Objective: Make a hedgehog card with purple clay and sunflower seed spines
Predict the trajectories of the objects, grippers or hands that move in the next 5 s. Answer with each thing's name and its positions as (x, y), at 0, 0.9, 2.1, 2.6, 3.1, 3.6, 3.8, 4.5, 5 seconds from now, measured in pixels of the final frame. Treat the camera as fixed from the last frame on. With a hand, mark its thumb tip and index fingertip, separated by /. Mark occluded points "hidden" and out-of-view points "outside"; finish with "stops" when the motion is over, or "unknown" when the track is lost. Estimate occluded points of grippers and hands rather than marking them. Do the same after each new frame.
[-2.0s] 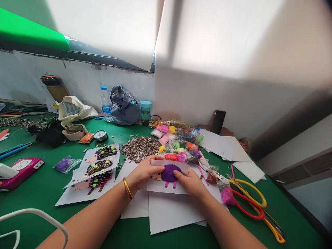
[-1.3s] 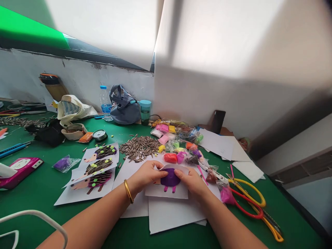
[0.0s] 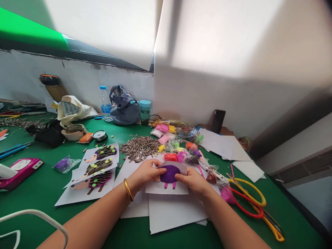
white card with purple clay hedgehog: (169, 176) (175, 180) (173, 182) (173, 183) stops
handful of sunflower seeds: (142, 147) (142, 147) (142, 147) (142, 147) (142, 147) (142, 147) (146, 142) (142, 140) (143, 146)
left hand: (170, 169)/(164, 170) (176, 209)/(183, 184) (167, 182)/(174, 168) (169, 182)/(176, 171) (168, 178)/(173, 168) (154, 152)/(151, 144) (154, 148)/(152, 146) (137, 132)/(139, 135) (142, 140)/(141, 140)
right hand: (175, 175)/(171, 174) (187, 167)/(186, 169) (188, 182)/(181, 180) (177, 179)/(177, 162) (179, 172)/(178, 163) (181, 169)/(179, 165) (183, 169)/(179, 165) (184, 169)/(180, 166) (185, 172)/(183, 172)

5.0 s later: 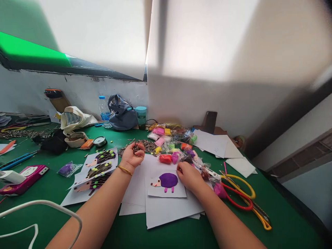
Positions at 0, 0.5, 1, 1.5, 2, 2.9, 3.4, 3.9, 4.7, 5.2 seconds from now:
handful of sunflower seeds: (136, 148) (149, 161) (145, 165) (142, 164) (144, 164) (143, 165) (144, 166) (145, 165) (143, 164) (144, 168)
single striped sunflower seed: hidden hidden (160, 161) (165, 171) (165, 174) (168, 170) (164, 175) (163, 175) (163, 175) hidden
left hand: (138, 144)/(138, 144) (155, 154)/(155, 157) (162, 158)/(160, 164) (158, 156)/(158, 161) (158, 156)/(159, 161) (160, 157)/(159, 163) (160, 157)/(160, 163) (160, 157)/(160, 163) (158, 158)/(158, 162) (159, 161)/(160, 161)
right hand: (180, 171)/(178, 172) (179, 169)/(178, 169) (163, 163)/(161, 164) (168, 171)/(167, 172) (167, 173)/(166, 176) (172, 170)/(169, 169) (168, 175)/(163, 176) (165, 175)/(162, 177) (168, 169)/(165, 169) (160, 163)/(156, 163)

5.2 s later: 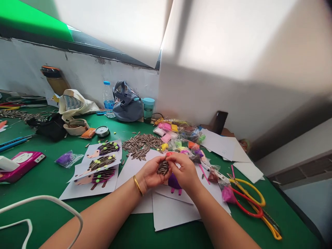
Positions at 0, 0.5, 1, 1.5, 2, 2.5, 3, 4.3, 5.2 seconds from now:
single striped sunflower seed: hidden hidden hidden hidden hidden (163, 164) (171, 163) (170, 174) (170, 175)
left hand: (167, 159)/(170, 158) (166, 158)/(168, 157) (165, 158)/(166, 158) (166, 158)/(166, 158) (164, 156)/(164, 155) (168, 158)/(169, 157) (166, 159)/(166, 158) (163, 156)/(162, 157) (163, 156)/(162, 157)
right hand: (171, 161)/(167, 161) (171, 166)/(167, 165) (176, 162)/(173, 164) (176, 163)/(175, 165) (171, 168)/(169, 167) (167, 168)/(164, 167) (175, 164)/(172, 166) (173, 171)/(171, 173) (172, 172)/(171, 174)

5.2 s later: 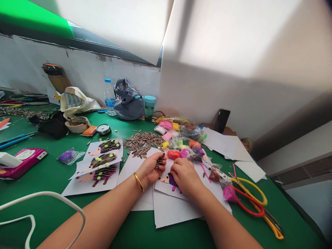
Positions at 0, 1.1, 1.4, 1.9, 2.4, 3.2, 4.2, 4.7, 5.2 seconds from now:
handful of sunflower seeds: (159, 163) (161, 167) (162, 170) (159, 162) (159, 163) hidden (159, 162) (161, 161) (165, 165)
single striped sunflower seed: hidden (171, 158) (174, 161) (176, 166) (174, 172) (172, 174) (172, 174) (171, 175) hidden
left hand: (164, 154)/(163, 156) (170, 156)/(167, 157) (173, 158)/(170, 161) (164, 153)/(163, 155) (164, 153)/(163, 155) unknown
right hand: (173, 170)/(171, 172) (175, 164)/(173, 161) (177, 163)/(175, 162) (179, 166)/(174, 163) (178, 173)/(176, 175) (176, 173)/(174, 175) (175, 174)/(173, 176) (178, 166)/(175, 166) (175, 167)/(173, 167)

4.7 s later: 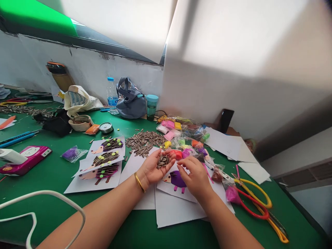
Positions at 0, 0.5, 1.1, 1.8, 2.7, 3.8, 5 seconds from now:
handful of sunflower seeds: (163, 160) (167, 165) (159, 158) (159, 158) (160, 159) (169, 168) (157, 157)
single striped sunflower seed: hidden (174, 165) (177, 176) (174, 177) (173, 177) hidden (176, 182)
single striped sunflower seed: hidden hidden hidden hidden hidden (173, 166) (175, 179)
left hand: (162, 150)/(168, 151) (165, 150)/(177, 153) (156, 147)/(165, 148) (157, 147)/(165, 149) (157, 148)/(165, 149) (167, 152)/(178, 154) (154, 147)/(161, 148)
right hand: (180, 165)/(177, 165) (178, 167)/(175, 166) (182, 177)/(178, 178) (178, 177)/(177, 178) (176, 176)/(176, 179) (177, 168)/(174, 166) (180, 180)/(176, 182)

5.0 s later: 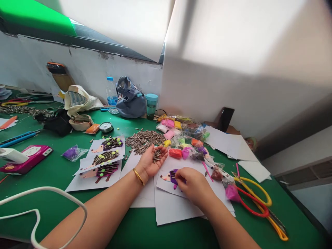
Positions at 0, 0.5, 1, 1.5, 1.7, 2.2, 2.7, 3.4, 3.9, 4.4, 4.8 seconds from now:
handful of sunflower seeds: (157, 156) (157, 155) (157, 155) (157, 155) (157, 155) (165, 161) (167, 166) (156, 155) hidden hidden hidden
single striped sunflower seed: (175, 178) (174, 179) (173, 179) (173, 179) (173, 180) hidden hidden (177, 184) (177, 184) hidden hidden
single striped sunflower seed: hidden hidden hidden hidden hidden hidden (169, 162) (188, 166) (187, 169) (180, 180) (177, 183)
left hand: (154, 146)/(160, 147) (154, 146)/(161, 147) (154, 145)/(161, 147) (155, 145)/(161, 147) (155, 145)/(161, 147) (162, 147)/(172, 149) (168, 150)/(176, 153) (160, 145)/(161, 148) (174, 169)/(176, 168) (172, 166)/(173, 167) (173, 166)/(172, 168)
right hand: (179, 178)/(176, 181) (179, 178)/(175, 182) (178, 179)/(175, 182) (178, 179)/(175, 182) (178, 179)/(176, 182) (176, 166)/(172, 162) (172, 165)/(168, 164) (191, 166)/(191, 166) (190, 170)/(188, 167) (185, 180)/(183, 181) (181, 183)/(180, 186)

